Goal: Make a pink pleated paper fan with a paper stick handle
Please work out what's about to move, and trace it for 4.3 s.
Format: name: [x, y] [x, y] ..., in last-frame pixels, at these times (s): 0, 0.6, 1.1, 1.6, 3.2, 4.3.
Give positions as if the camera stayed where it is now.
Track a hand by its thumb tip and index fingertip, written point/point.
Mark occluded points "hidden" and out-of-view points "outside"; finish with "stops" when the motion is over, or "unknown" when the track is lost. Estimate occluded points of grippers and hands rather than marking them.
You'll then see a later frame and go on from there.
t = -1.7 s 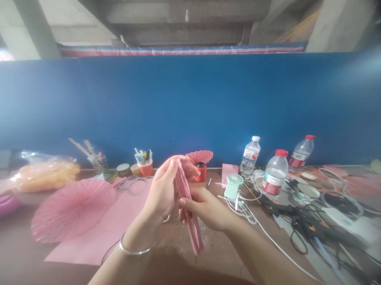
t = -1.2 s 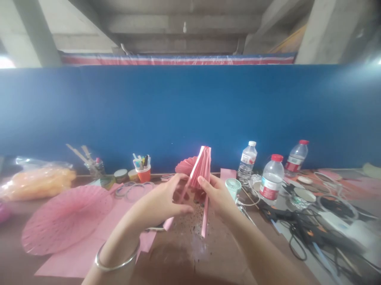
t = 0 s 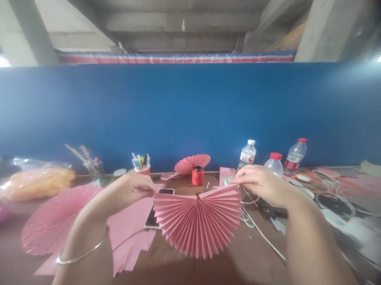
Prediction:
pink pleated paper fan with handle: [198, 218] [203, 245] [201, 262] [205, 262] [188, 242] [170, 170]
left hand: [154, 191]/[159, 196] [166, 192]/[171, 203] [184, 197]/[187, 205] [194, 202]/[195, 206] [182, 222]/[189, 215] unknown
right hand: [240, 181]/[229, 185] [237, 184]/[230, 195] [217, 193]/[213, 203] [201, 194]/[196, 188] [217, 187]/[209, 195] [209, 175]/[208, 181]

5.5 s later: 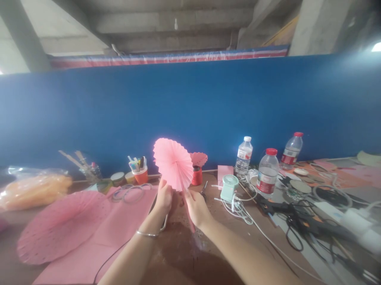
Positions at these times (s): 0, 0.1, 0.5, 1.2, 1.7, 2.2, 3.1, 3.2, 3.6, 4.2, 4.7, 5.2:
pink pleated paper fan with handle: [174, 164] [173, 164] [159, 179] [158, 195] [158, 195] [165, 166] [156, 149] [151, 149] [169, 141] [164, 143] [153, 142] [141, 135]
right hand: [185, 189]/[183, 204] [181, 195]/[182, 204] [194, 188]/[189, 185] [193, 196]/[192, 192] [193, 195]/[190, 195] [192, 185]/[192, 195] [182, 193]/[181, 203] [184, 193]/[182, 203] [188, 190]/[185, 199] [185, 203]/[184, 209] [184, 204]/[184, 209] [184, 206]/[183, 212]

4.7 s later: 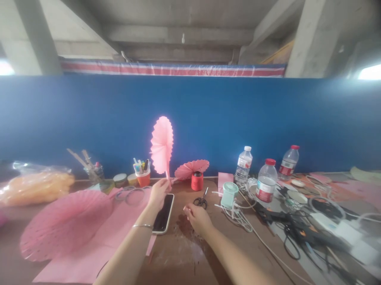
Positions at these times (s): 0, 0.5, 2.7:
pink pleated paper fan with handle: [162, 146] [152, 139] [195, 167]
left hand: [172, 182]/[172, 181] [154, 177]/[154, 178] [122, 216]/[117, 210]

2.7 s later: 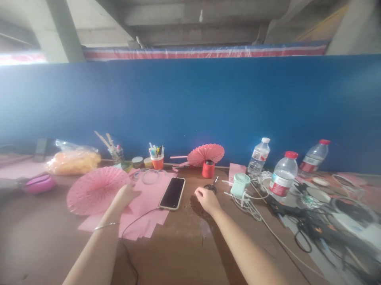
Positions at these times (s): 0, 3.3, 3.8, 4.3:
smartphone in a pale case: [173, 193] [173, 193] [174, 187] [160, 175]
pink paper sheet: [142, 198] hidden [125, 180] [125, 180]
right hand: [198, 192]/[195, 197] [199, 187]/[198, 188] stops

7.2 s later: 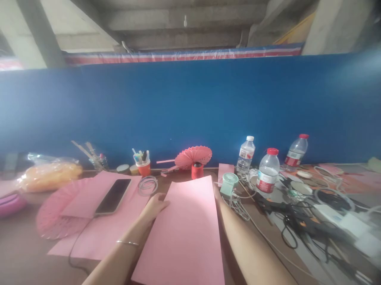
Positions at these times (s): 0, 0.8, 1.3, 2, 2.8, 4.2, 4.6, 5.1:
pink paper sheet: [185, 230] [186, 234] [186, 236] [182, 246] [175, 251] [185, 211] [183, 204] [183, 205]
left hand: [171, 201]/[168, 197] [179, 219]/[179, 199] [170, 209]/[174, 195] [176, 204]/[178, 191] [175, 205]/[176, 193] [183, 192]/[183, 181] [184, 194]/[179, 181] [183, 192]/[180, 182]
right hand: [202, 178]/[196, 179] [210, 176]/[199, 180] [196, 193]/[193, 191] [192, 229]/[180, 216] [172, 272]/[171, 229] [185, 231]/[180, 213] [184, 230]/[178, 212] [186, 232]/[184, 204]

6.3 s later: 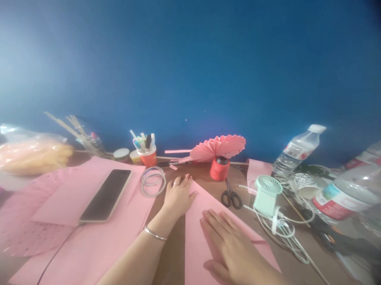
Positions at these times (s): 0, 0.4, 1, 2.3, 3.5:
pink paper sheet: [210, 237] [210, 238] [211, 239] [211, 238] [212, 245]

